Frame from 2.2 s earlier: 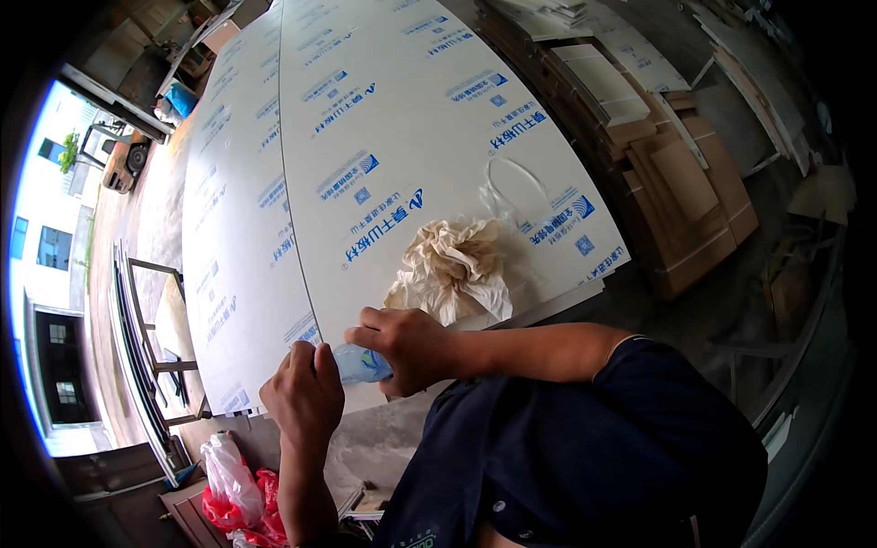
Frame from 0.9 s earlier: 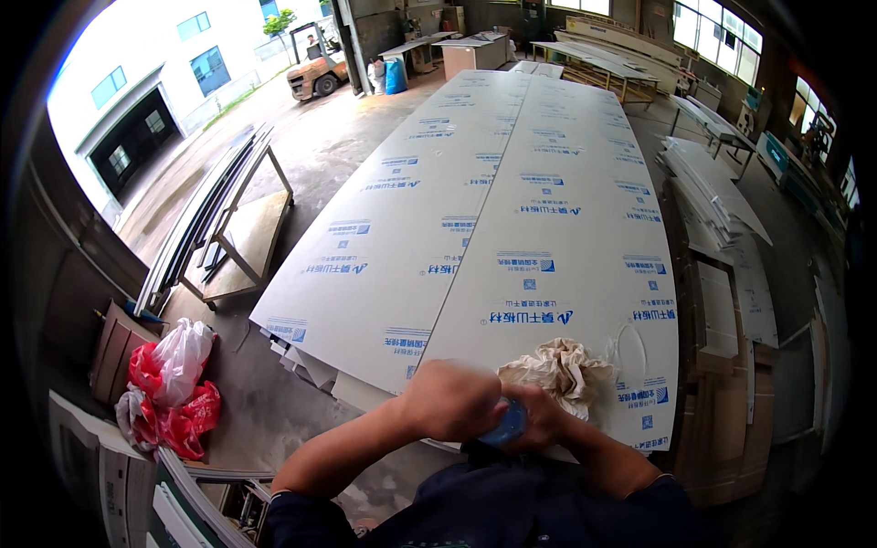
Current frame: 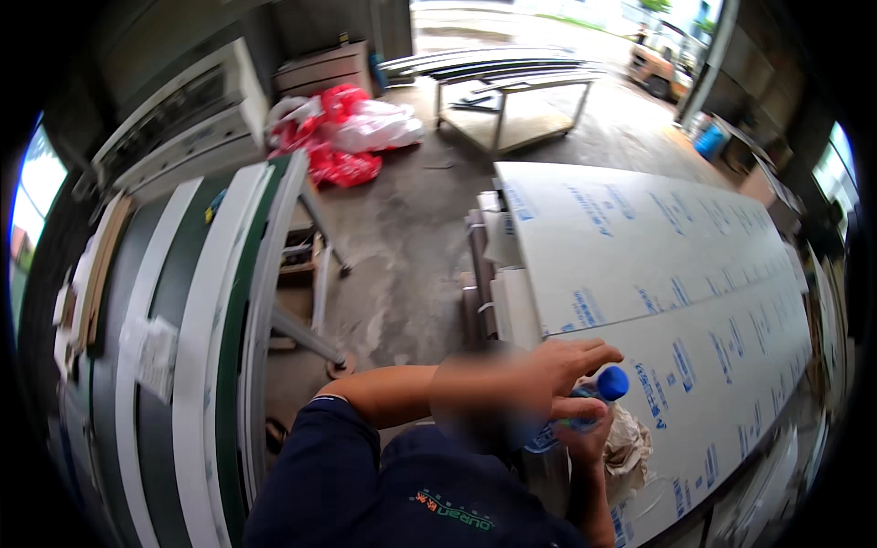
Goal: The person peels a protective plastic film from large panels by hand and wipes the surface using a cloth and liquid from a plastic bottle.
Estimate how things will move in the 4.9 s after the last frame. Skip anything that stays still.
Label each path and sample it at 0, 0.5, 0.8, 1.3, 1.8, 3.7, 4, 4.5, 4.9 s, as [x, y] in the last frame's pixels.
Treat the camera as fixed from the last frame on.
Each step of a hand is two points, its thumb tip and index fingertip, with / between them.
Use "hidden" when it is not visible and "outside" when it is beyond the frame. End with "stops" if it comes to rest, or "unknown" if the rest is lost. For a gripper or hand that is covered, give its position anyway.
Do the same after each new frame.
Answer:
clear plastic bottle with blue cap: [581, 404] [414, 370] [246, 355] [155, 437] [171, 439] hidden hidden hidden hidden
crumpled beige cloth: [626, 447] [626, 447] [617, 434] [246, 261] [179, 285] hidden hidden hidden hidden
torn piece of clear protective film: hidden hidden hidden hidden hidden [558, 521] [558, 521] [553, 506] [539, 508]
left hand: [595, 416]/[606, 368] [418, 413]/[398, 377] [269, 367]/[248, 352] [167, 422]/[155, 433] [175, 448]/[162, 455] unknown
right hand: [556, 425]/[578, 383] [602, 393]/[632, 370] [623, 425]/[643, 416] [258, 250]/[262, 235] [296, 322]/[300, 303] [415, 539]/[428, 537] outside outside outside/[529, 544]

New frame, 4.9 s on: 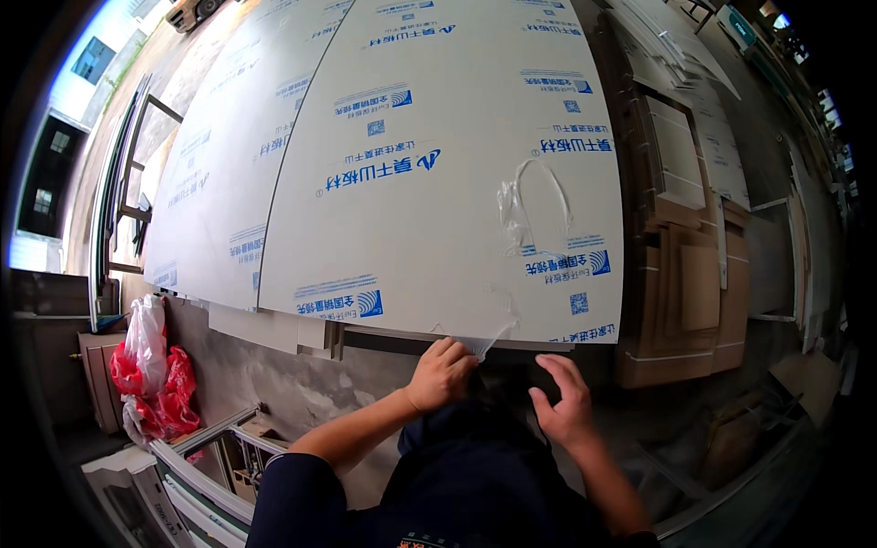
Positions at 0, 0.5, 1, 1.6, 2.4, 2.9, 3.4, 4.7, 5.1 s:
torn piece of clear protective film: [480, 340] [469, 330] [490, 330] [489, 319] [498, 325] [502, 329] [502, 329] hidden hidden
left hand: [466, 368]/[475, 359] [439, 338]/[440, 325] [453, 331]/[456, 326] [440, 327]/[439, 319] [424, 312]/[430, 311] [420, 326]/[427, 318] [463, 283]/[456, 266] [526, 196]/[501, 206] [530, 34]/[501, 34]
right hand: [536, 389]/[538, 363] [490, 348]/[478, 344] [489, 352]/[482, 346] [492, 357]/[494, 327] [506, 362]/[516, 333] [556, 371]/[568, 345] [661, 354]/[666, 333] [662, 131]/[654, 123] [647, 50]/[642, 45]

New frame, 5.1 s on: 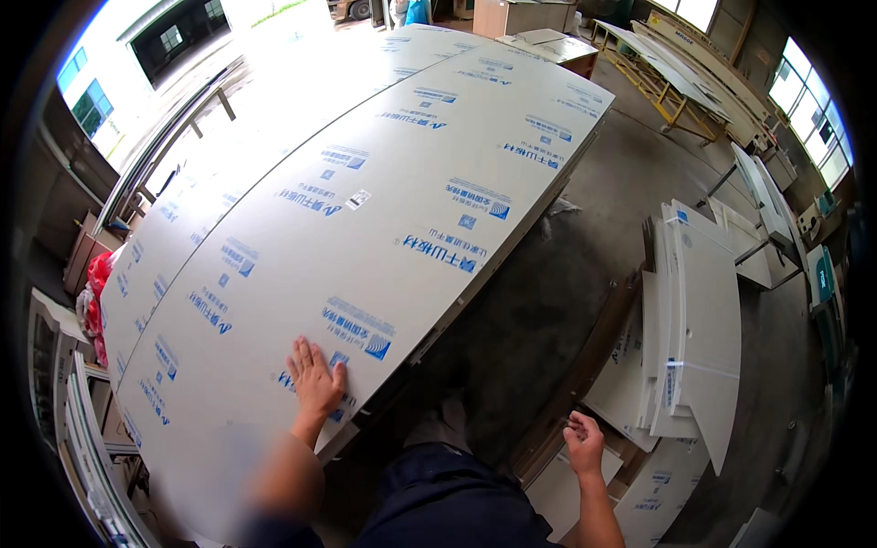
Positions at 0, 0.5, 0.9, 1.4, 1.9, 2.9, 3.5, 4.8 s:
left hand: [340, 365]/[311, 344] [460, 197]/[438, 178] [382, 182]/[360, 175] stops
right hand: [563, 431]/[569, 416] [567, 263]/[568, 253] [504, 182]/[506, 179] [508, 179]/[507, 176] [509, 183]/[505, 179] [517, 188]/[505, 178] [518, 192]/[504, 179] [495, 178]/[492, 174]

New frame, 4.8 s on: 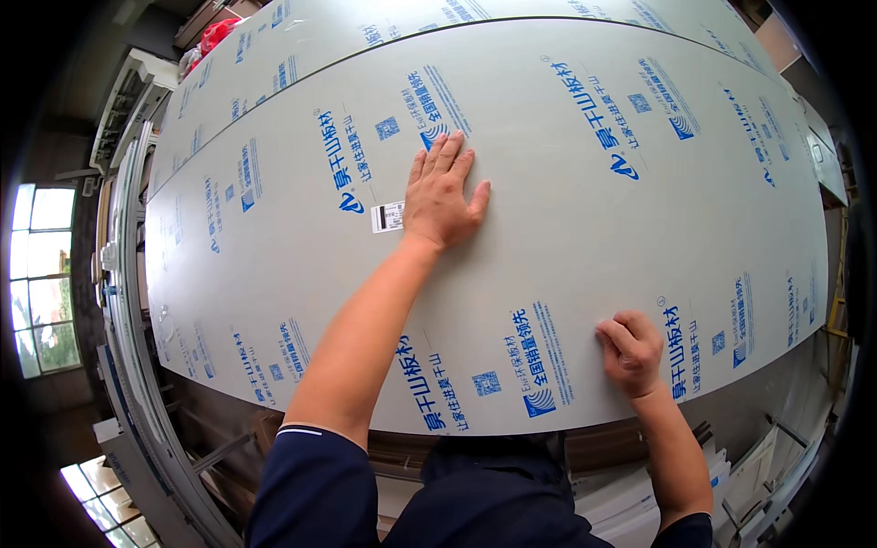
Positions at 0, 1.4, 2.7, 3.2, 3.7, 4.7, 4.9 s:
left hand: [480, 185]/[466, 151] [461, 180]/[451, 150] [746, 209]/[742, 181] [792, 242]/[791, 229] [798, 221]/[792, 217] unknown
right hand: [606, 329]/[605, 327] [598, 325]/[612, 300] [704, 414]/[699, 414] [751, 406]/[747, 407] [785, 349]/[781, 346] unknown

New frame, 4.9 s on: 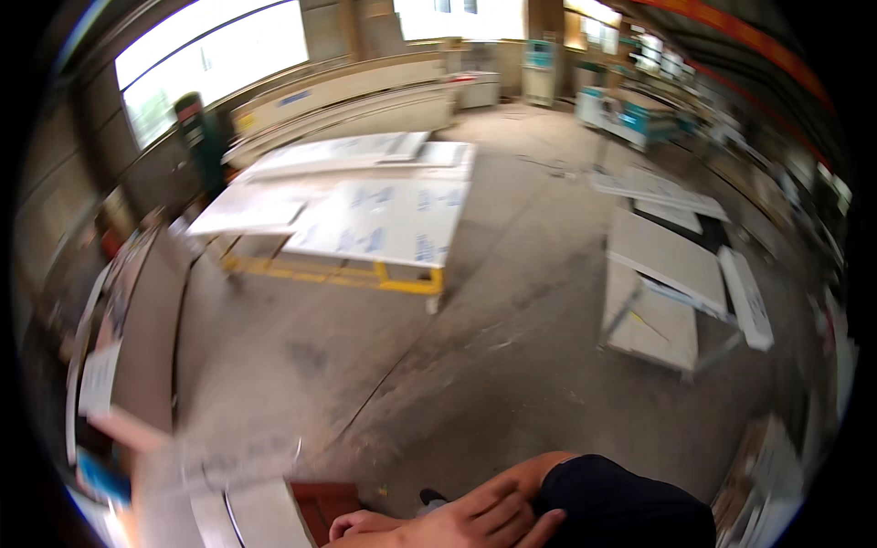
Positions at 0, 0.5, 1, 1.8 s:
left hand: [541, 522]/[556, 508] [442, 363]/[453, 351] [443, 254]/[455, 246] [572, 176]/[584, 173]
right hand: [379, 535]/[367, 539] [347, 398]/[334, 401] [365, 290]/[355, 292] [481, 188]/[473, 188]

